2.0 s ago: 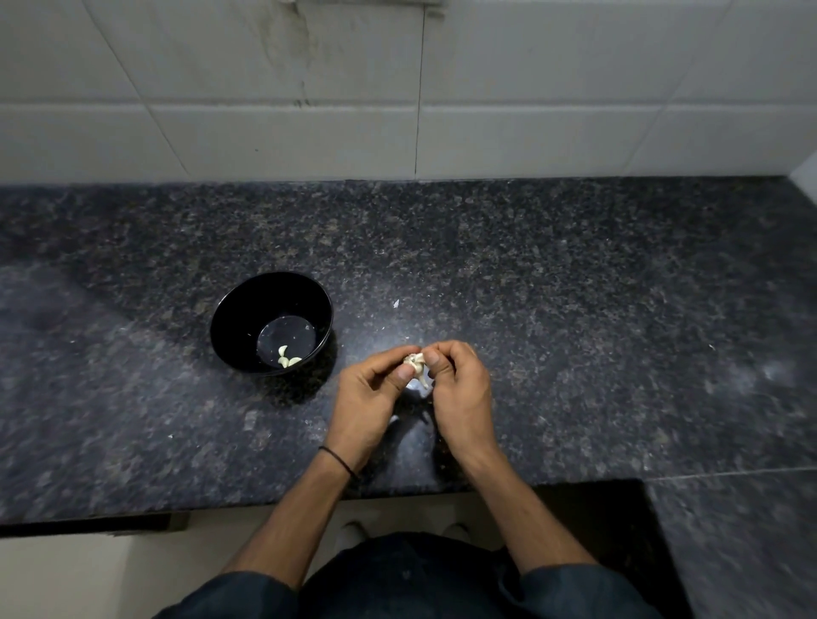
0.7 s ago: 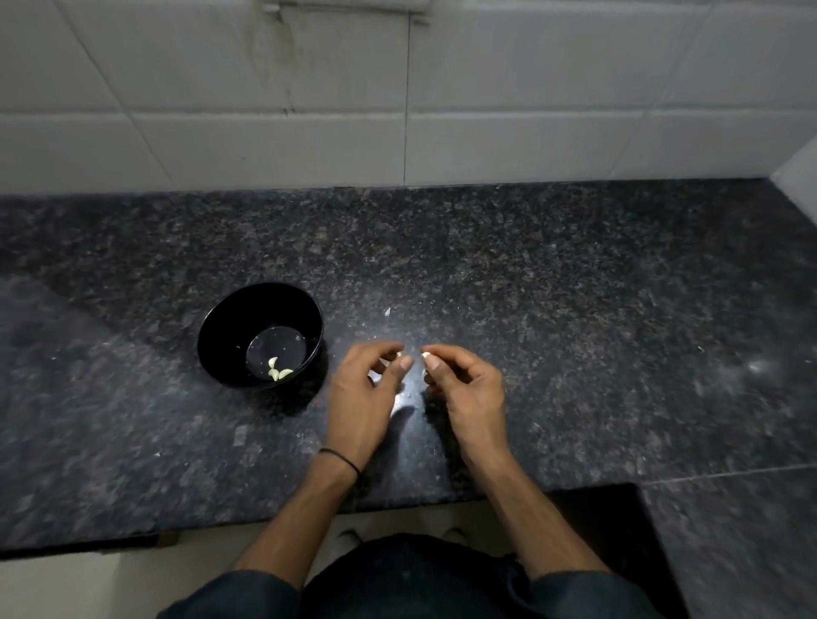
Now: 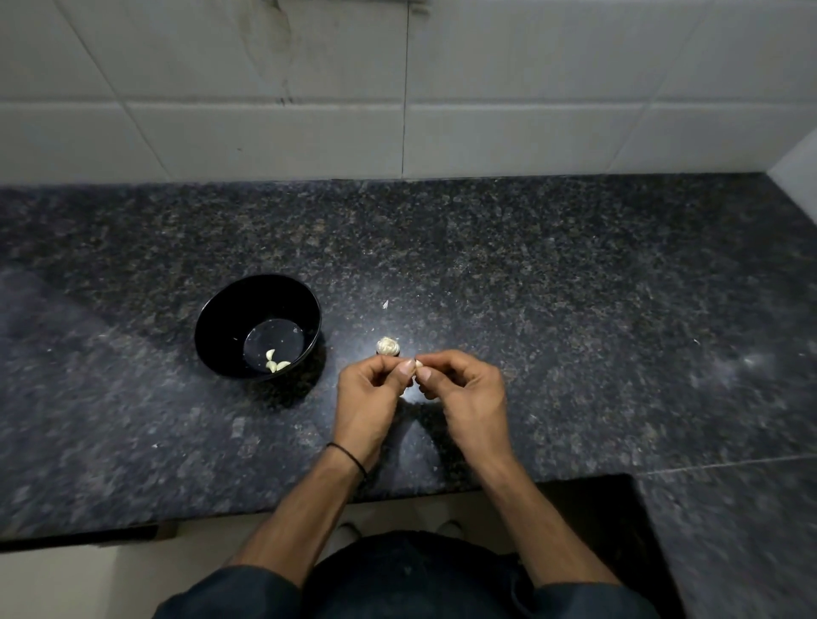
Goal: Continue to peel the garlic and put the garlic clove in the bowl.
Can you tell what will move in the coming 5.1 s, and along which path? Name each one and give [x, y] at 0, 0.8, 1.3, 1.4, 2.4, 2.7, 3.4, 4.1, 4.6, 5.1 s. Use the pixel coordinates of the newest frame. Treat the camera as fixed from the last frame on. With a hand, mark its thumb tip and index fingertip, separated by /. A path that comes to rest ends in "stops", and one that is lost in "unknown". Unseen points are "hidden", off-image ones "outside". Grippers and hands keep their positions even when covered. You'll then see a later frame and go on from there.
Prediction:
small garlic clove: [416, 365] [414, 367] [415, 372] [415, 370] [411, 370] [413, 372] [416, 374] [408, 375] [416, 373] [410, 381]
left hand: [412, 364]/[419, 370] [410, 360]/[417, 382] [403, 362]/[400, 376] [404, 360]/[400, 370] [403, 356]/[405, 376] [403, 359]/[402, 381] [409, 374]/[412, 382] [404, 376]/[424, 372] [412, 373]/[428, 370] [396, 380]/[417, 378]
right hand: [422, 371]/[416, 364] [421, 367]/[417, 368] [419, 370]/[419, 378] [418, 366]/[421, 378] [417, 366]/[422, 381] [426, 373]/[421, 379] [421, 377]/[422, 381] [415, 381]/[402, 372] [416, 379]/[413, 376] [415, 371]/[414, 378]

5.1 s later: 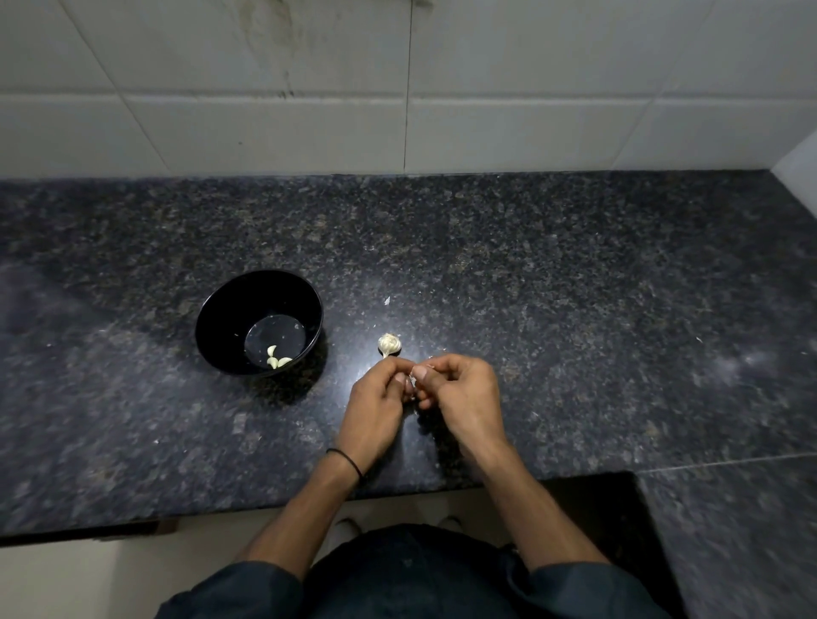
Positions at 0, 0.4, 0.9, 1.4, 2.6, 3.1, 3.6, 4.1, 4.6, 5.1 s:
small garlic clove: [412, 378] [417, 374] [413, 372] [416, 370] [405, 358] [408, 363] [412, 359] [415, 364] stops
left hand: [398, 376]/[419, 375] [411, 370]/[412, 380] [403, 373]/[405, 385] [405, 369]/[406, 388] [402, 357]/[414, 376] [412, 371]/[421, 381] [414, 362]/[419, 379] [408, 368]/[411, 377] [408, 365]/[413, 380] [408, 364]/[418, 380]
right hand: [418, 367]/[416, 375] [423, 363]/[418, 375] [422, 372]/[414, 379] [423, 372]/[416, 384] [433, 368]/[428, 382] [419, 357]/[417, 363] [421, 357]/[414, 359] [424, 355]/[419, 361] [429, 355]/[425, 364] [434, 357]/[429, 363]

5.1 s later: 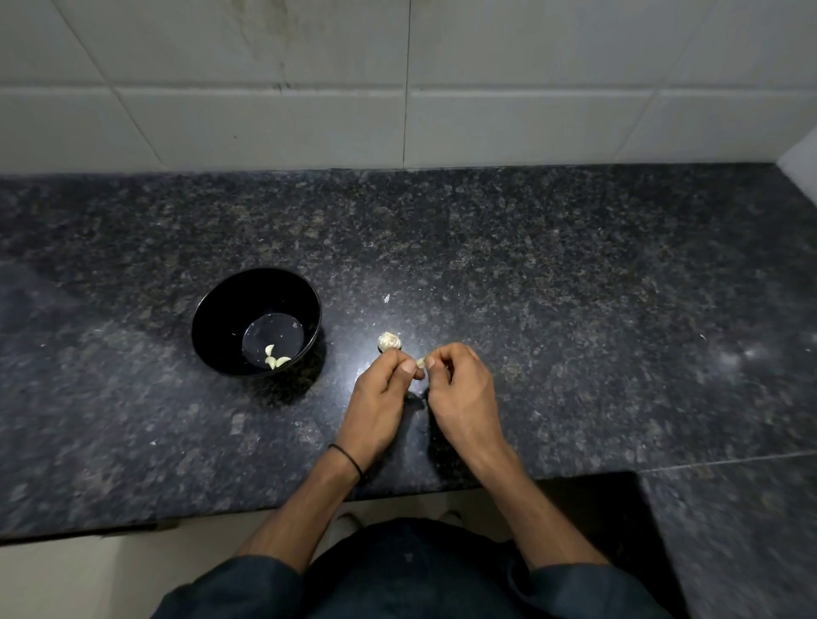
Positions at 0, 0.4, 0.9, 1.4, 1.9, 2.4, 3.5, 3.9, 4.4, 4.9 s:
left hand: [408, 363]/[419, 380] [410, 363]/[412, 380] [407, 360]/[415, 378] [416, 359]/[419, 376] [407, 360]/[413, 381] [412, 362]/[416, 380] [414, 372]/[416, 384] [413, 374]/[413, 386] [412, 389]/[416, 384] [413, 374]/[419, 371]
right hand: [434, 356]/[430, 363] [428, 361]/[425, 358] [426, 352]/[419, 366] [426, 352]/[425, 360] [426, 356]/[425, 364] [423, 364]/[417, 363] [433, 367]/[425, 370] [435, 366]/[428, 368] [436, 376]/[430, 366] [429, 381]/[428, 368]

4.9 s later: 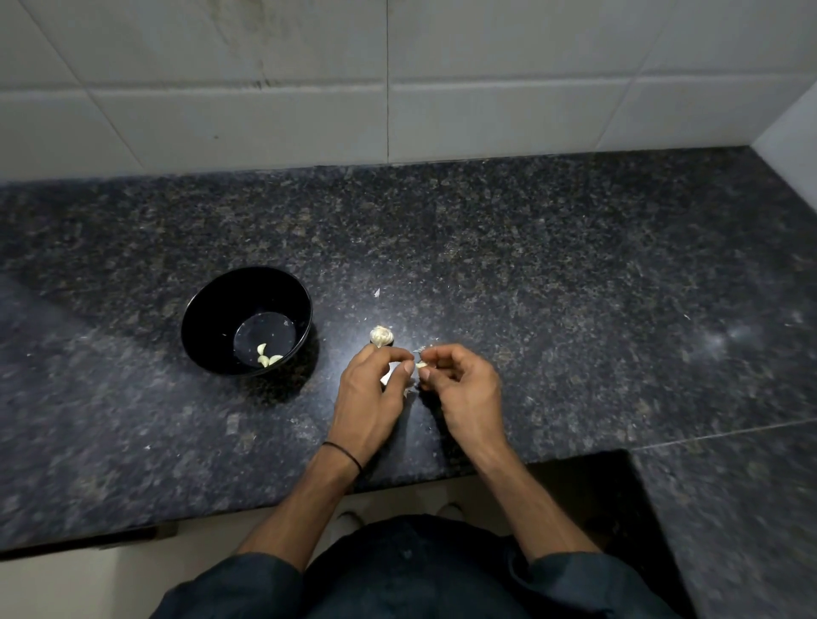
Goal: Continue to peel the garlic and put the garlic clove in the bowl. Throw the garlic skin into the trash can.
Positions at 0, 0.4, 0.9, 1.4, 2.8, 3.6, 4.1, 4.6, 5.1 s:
small garlic clove: [421, 365] [418, 365] [405, 368] [398, 368] [346, 376] stops
papery garlic skin: hidden hidden hidden [416, 370] hidden [433, 399] [469, 449] outside outside
left hand: [407, 365]/[413, 362] [407, 369]/[411, 368] [398, 369]/[404, 367] [387, 371]/[391, 376] [378, 417]/[369, 416] [398, 411]/[388, 416] [410, 433]/[402, 436] outside outside
right hand: [422, 372]/[421, 359] [419, 368]/[422, 361] [410, 365]/[410, 359] [428, 368]/[416, 365] [417, 422]/[404, 410] [447, 391]/[433, 393] [470, 451]/[470, 443] outside outside

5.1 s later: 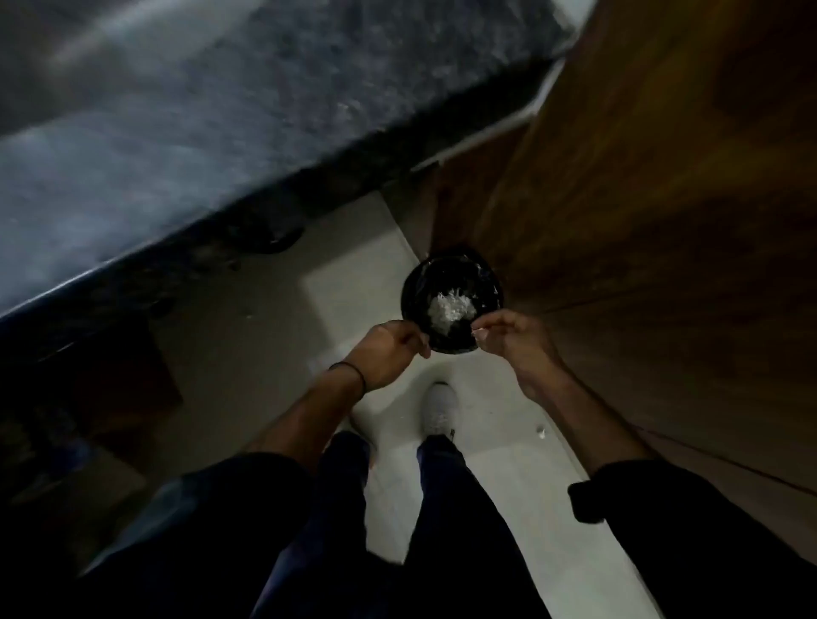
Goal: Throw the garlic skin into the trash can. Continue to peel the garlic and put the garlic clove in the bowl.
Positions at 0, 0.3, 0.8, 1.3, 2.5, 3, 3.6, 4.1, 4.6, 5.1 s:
left hand: [416, 339]/[423, 357] [446, 322]/[450, 327] [437, 313]/[438, 302] [439, 307]/[439, 302] [266, 389]/[275, 372] outside outside outside outside outside
right hand: [479, 337]/[475, 330] [476, 332]/[473, 325] [461, 312]/[457, 307] [456, 315]/[456, 305] [317, 368]/[305, 376] outside outside outside outside outside

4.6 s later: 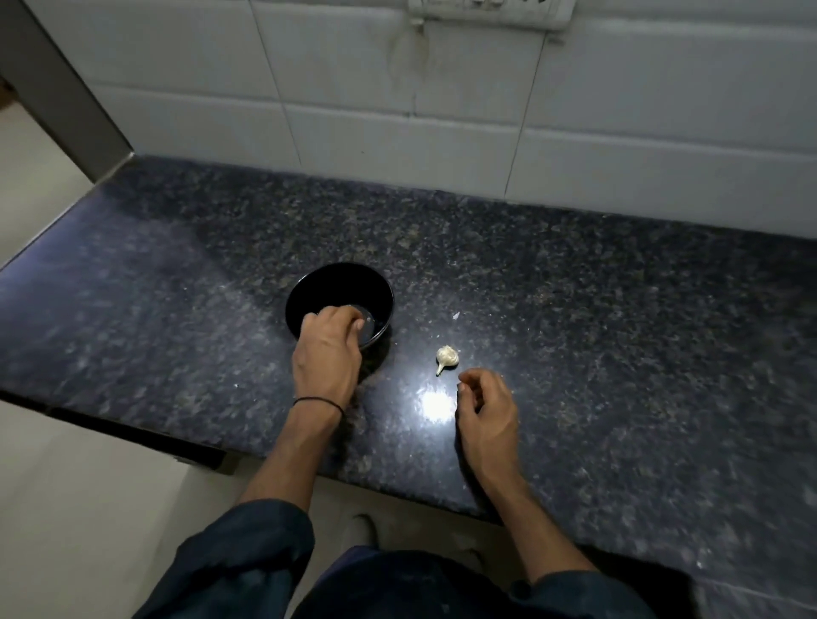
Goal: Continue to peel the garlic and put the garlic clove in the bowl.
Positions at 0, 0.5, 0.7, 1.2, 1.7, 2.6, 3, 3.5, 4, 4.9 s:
white garlic bulb: [447, 356] [447, 356] [444, 356] [461, 367] [452, 361] [442, 366] [441, 360] stops
small garlic clove: [383, 353] [358, 326] stops
small garlic clove: hidden hidden hidden hidden hidden [495, 370] [481, 381] [463, 385] [462, 392] [477, 388]
left hand: [351, 322]/[354, 321] [402, 378]/[406, 382] [406, 380]/[403, 388] [428, 364]/[439, 366] [449, 368]/[453, 353] [446, 372]/[448, 357] [452, 373]/[446, 346] [460, 405]/[467, 388] [461, 397]/[469, 393] [470, 393]/[482, 390]
right hand: [467, 386]/[459, 380] [448, 356]/[460, 352] [433, 360]/[449, 355] [452, 376]/[464, 359] [458, 374]/[457, 358] [504, 371]/[497, 373] [487, 386]/[480, 376] [466, 383]/[466, 383] [472, 384]/[465, 393] [495, 376]/[478, 395]

